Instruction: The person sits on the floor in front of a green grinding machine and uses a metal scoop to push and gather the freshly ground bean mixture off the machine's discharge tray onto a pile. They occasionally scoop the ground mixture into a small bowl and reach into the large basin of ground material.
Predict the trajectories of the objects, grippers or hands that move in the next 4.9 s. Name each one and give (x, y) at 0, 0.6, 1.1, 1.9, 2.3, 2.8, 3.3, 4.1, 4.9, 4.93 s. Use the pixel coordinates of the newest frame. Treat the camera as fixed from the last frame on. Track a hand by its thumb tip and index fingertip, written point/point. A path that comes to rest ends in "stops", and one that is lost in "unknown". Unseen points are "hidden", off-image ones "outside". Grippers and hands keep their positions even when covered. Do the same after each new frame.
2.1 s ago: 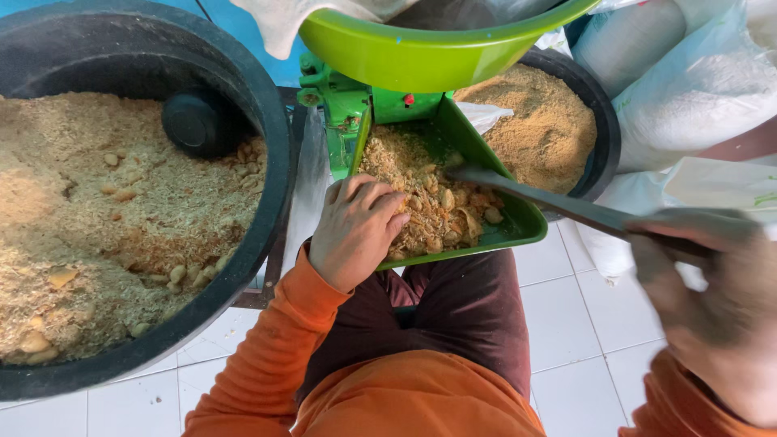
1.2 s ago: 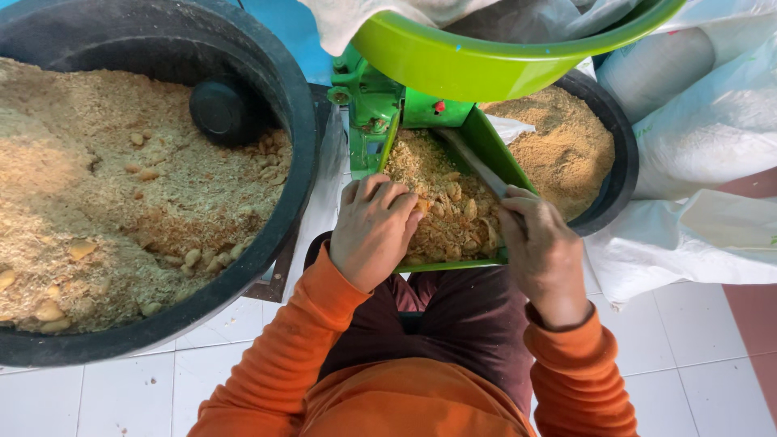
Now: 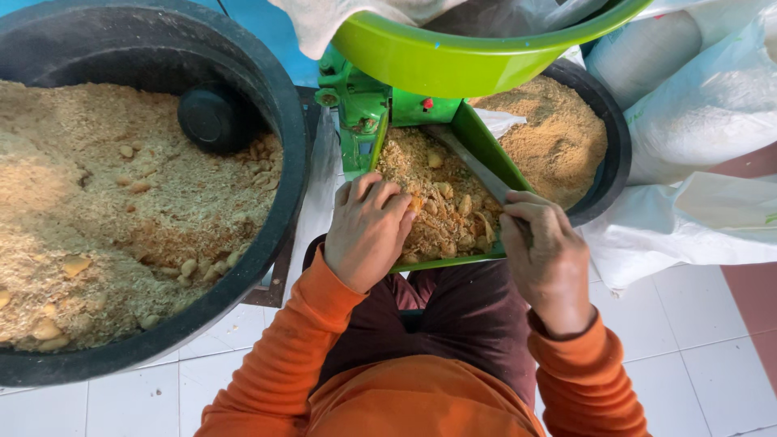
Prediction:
long flat spatula: (483, 175) (574, 223) (468, 182) (607, 227) (593, 227) (484, 173) (595, 223) (468, 177) (549, 211) (535, 205)
left hand: (410, 217)/(408, 203) (403, 214)/(404, 199) (401, 217)/(403, 201) (422, 227)/(416, 217) (419, 226)/(417, 210) (414, 223)/(412, 209) (416, 222)/(408, 207) (400, 211)/(398, 196) (404, 216)/(403, 204) (404, 216)/(404, 202)
right hand: (505, 216)/(516, 212) (638, 271)/(662, 256) (497, 233)/(506, 223) (684, 271)/(718, 263) (654, 268)/(678, 252) (505, 217)/(516, 211) (670, 249)/(685, 235) (486, 218)/(494, 207) (622, 263)/(641, 251) (605, 257)/(622, 245)

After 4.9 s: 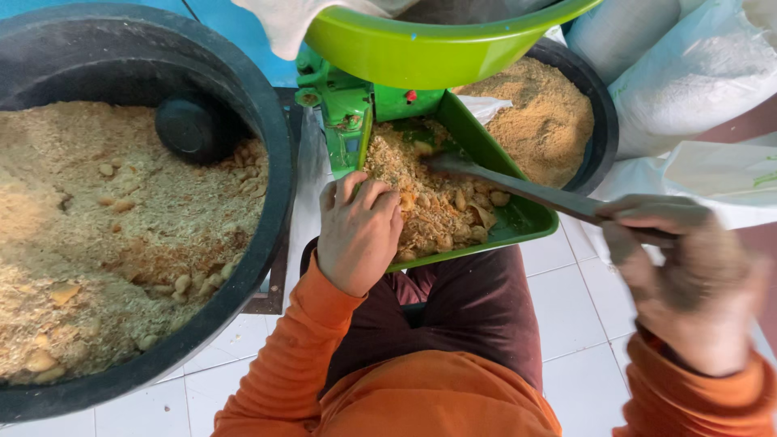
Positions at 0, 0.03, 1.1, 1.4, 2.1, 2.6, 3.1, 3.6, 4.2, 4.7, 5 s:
long flat spatula: (543, 194) (529, 190) (552, 195) (475, 161) (579, 196) (494, 172) (446, 161) (449, 167) (535, 199) (462, 163) (522, 179)
right hand: (620, 241)/(638, 227) (602, 236)/(619, 223) (610, 227)/(636, 221) (497, 202)/(509, 193) (656, 241)/(671, 221) (532, 208)/(549, 202) (457, 210)/(461, 195) (466, 204)/(473, 193) (600, 254)/(620, 244) (480, 205)/(489, 194) (588, 228)/(606, 227)

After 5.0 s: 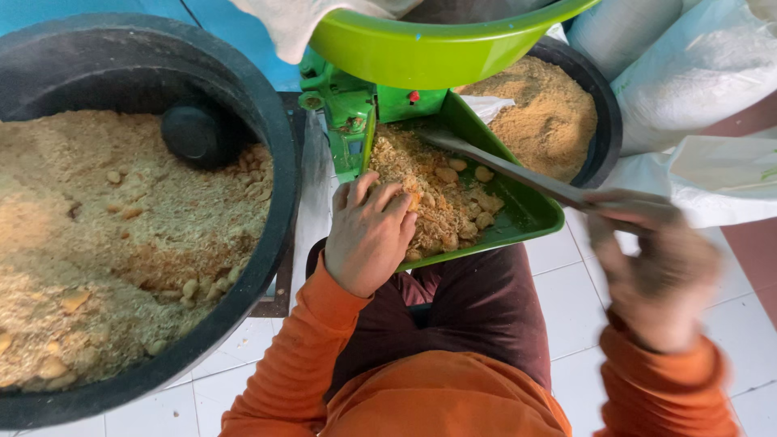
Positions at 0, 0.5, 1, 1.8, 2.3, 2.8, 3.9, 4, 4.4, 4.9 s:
long flat spatula: (528, 177) (501, 185) (460, 174) (631, 246) (491, 172) (461, 161) (538, 199) (543, 202) (508, 190) (502, 174)
left hand: (412, 218)/(409, 201) (415, 219)/(411, 201) (413, 216)/(408, 201) (414, 219)/(410, 201) (413, 217)/(410, 202) (411, 219)/(406, 202) (403, 208)/(403, 185) (395, 216)/(394, 198) (377, 220)/(383, 210) (380, 221)/(389, 193)
right hand: (596, 225)/(615, 224) (545, 238)/(561, 227) (481, 216)/(489, 206) (671, 308)/(695, 300) (530, 220)/(539, 210) (478, 203)/(482, 189) (607, 259)/(629, 245) (593, 248)/(617, 238) (542, 232)/(560, 226) (539, 220)/(559, 217)

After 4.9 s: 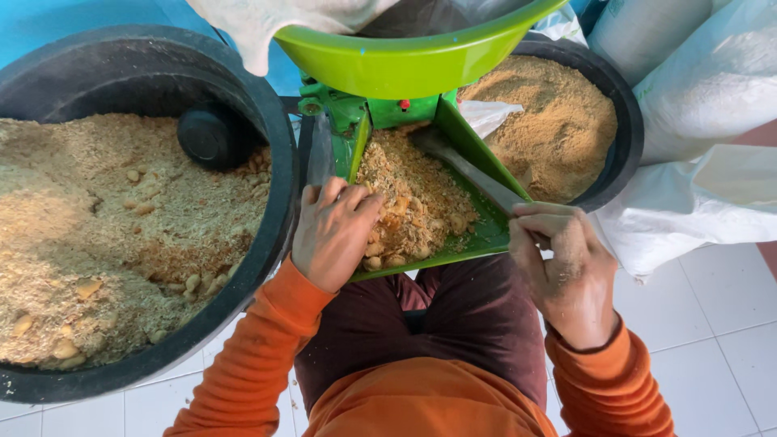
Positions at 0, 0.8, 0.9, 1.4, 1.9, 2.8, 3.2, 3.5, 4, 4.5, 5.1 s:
long flat spatula: (483, 183) (572, 217) (560, 220) (471, 180) (455, 169) (467, 181) (500, 180) (620, 240) (544, 221) (471, 174) (494, 186)
left hand: (371, 225)/(381, 198) (387, 185)/(386, 178) (388, 185)/(388, 174) (387, 209)/(373, 191) (393, 209)/(373, 190) (389, 213)/(379, 196) (387, 230)/(377, 202) (366, 214)/(378, 197) (353, 203)/(365, 193) (391, 168)/(390, 157) (404, 196)/(393, 189)
right hand: (520, 231)/(538, 229) (649, 263)/(676, 261) (633, 256)/(655, 255) (499, 227)/(513, 220) (472, 209)/(480, 202) (491, 225)/(500, 215) (548, 219)/(566, 215) (622, 338)/(637, 327) (594, 248)/(622, 243) (491, 217)/(503, 209) (528, 223)/(551, 220)

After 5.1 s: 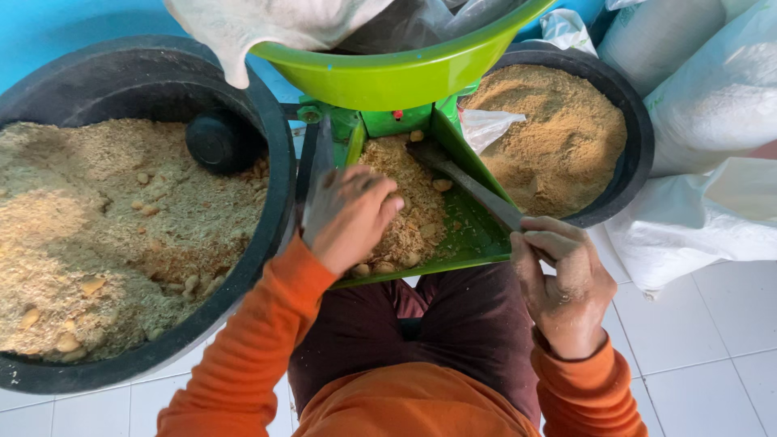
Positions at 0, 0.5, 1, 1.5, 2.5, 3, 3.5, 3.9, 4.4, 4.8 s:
long flat spatula: (483, 197) (468, 191) (458, 180) (526, 240) (453, 186) (442, 174) (593, 212) (476, 181) (453, 173) (543, 201)
left hand: (399, 204)/(389, 197) (398, 229)/(390, 204) (406, 227)/(396, 200) (410, 216)/(400, 201) (404, 214)/(405, 194) (411, 235)/(413, 221) (417, 229)/(424, 225) (403, 215)/(399, 186) (389, 221)/(382, 192) (395, 216)/(383, 199)
right hand: (517, 235)/(539, 233) (489, 226)/(504, 223) (477, 217)/(487, 206) (588, 292)/(607, 289) (478, 217)/(485, 211) (459, 216)/(462, 200) (718, 262)/(752, 261) (524, 231)/(534, 223) (472, 219)/(475, 207) (632, 249)/(661, 246)

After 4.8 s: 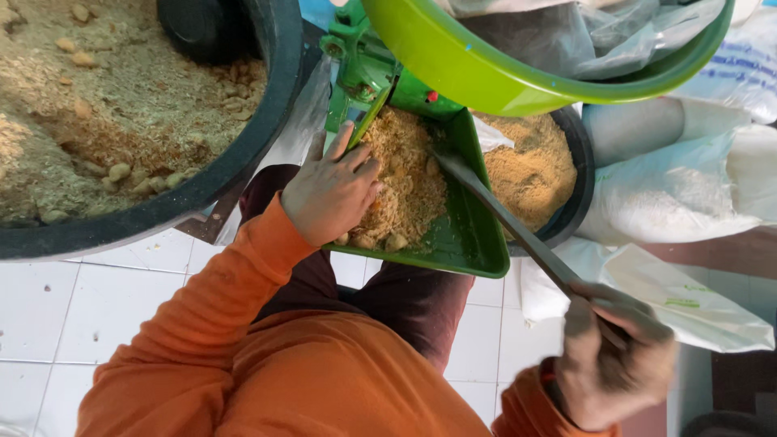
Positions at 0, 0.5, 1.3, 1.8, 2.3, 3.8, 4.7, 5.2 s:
long flat spatula: (524, 235) (489, 236) (454, 178) (470, 191) (453, 212) (311, 147) (297, 142) (295, 138)
left hand: (376, 190)/(370, 168) (376, 194)/(373, 171) (380, 199)/(374, 173) (382, 203)/(374, 177) (421, 224)/(451, 195) (338, 158)/(339, 140) (325, 153)/(327, 131) (326, 151)/(329, 126)
right hand: (578, 303)/(600, 309) (516, 291)/(538, 293) (458, 234)/(464, 227) (500, 241)/(517, 242) (460, 263)/(491, 266) (371, 230)/(361, 220) (374, 210)/(383, 137) (408, 202)/(409, 162)

